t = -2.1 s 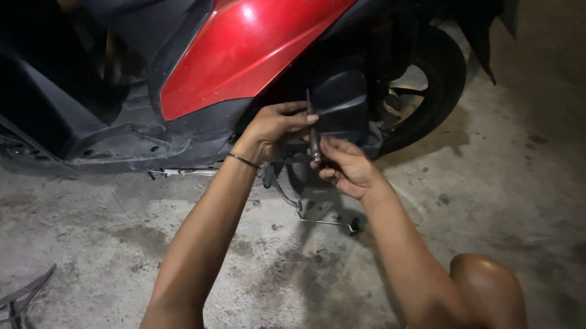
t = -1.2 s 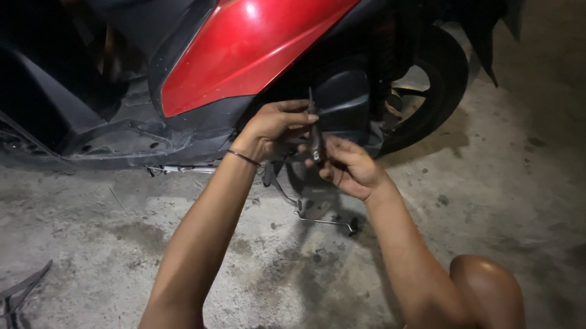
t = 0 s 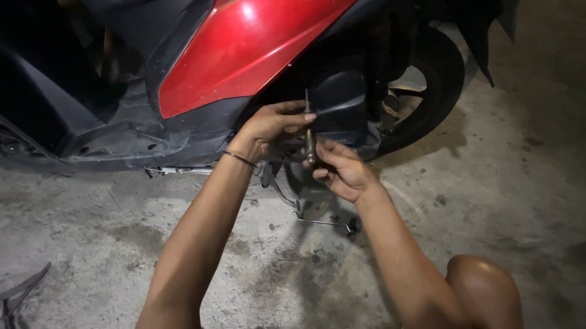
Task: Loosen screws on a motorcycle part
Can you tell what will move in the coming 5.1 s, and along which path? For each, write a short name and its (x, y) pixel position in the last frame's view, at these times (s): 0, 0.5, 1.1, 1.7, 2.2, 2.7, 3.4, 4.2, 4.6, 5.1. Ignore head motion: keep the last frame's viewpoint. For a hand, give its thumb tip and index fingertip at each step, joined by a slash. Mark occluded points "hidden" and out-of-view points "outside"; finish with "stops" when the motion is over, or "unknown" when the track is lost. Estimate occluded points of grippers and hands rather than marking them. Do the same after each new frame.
right hand: (316, 147)/(313, 143) (318, 145)/(308, 141) (323, 140)/(317, 143) (319, 145)/(312, 142) (322, 144)/(313, 147) (317, 135)/(316, 144) (318, 141)/(316, 145) (315, 143)/(312, 146) (317, 151)/(310, 148) (317, 148)/(309, 148)

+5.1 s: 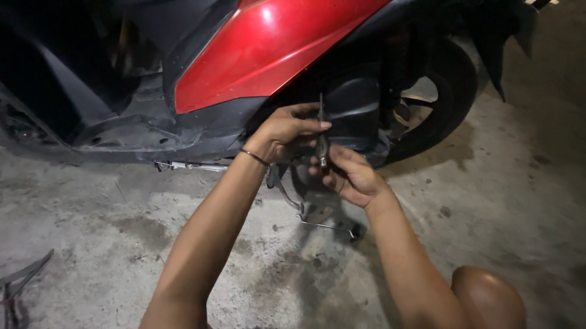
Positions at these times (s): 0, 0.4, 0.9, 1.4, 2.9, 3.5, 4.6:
right hand: (330, 151)/(322, 150) (330, 151)/(325, 149) (335, 138)/(321, 142) (325, 146)/(320, 149) (334, 148)/(320, 144) (335, 145)/(323, 143) (334, 141)/(319, 146)

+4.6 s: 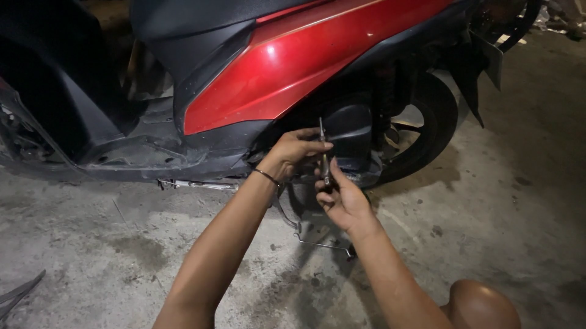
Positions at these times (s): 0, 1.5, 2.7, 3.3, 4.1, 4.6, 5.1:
right hand: (333, 160)/(319, 165) (335, 165)/(327, 174) (336, 172)/(330, 173) (337, 174)/(330, 173) (335, 175)/(331, 172) (339, 172)/(335, 172) (334, 176)/(331, 175)

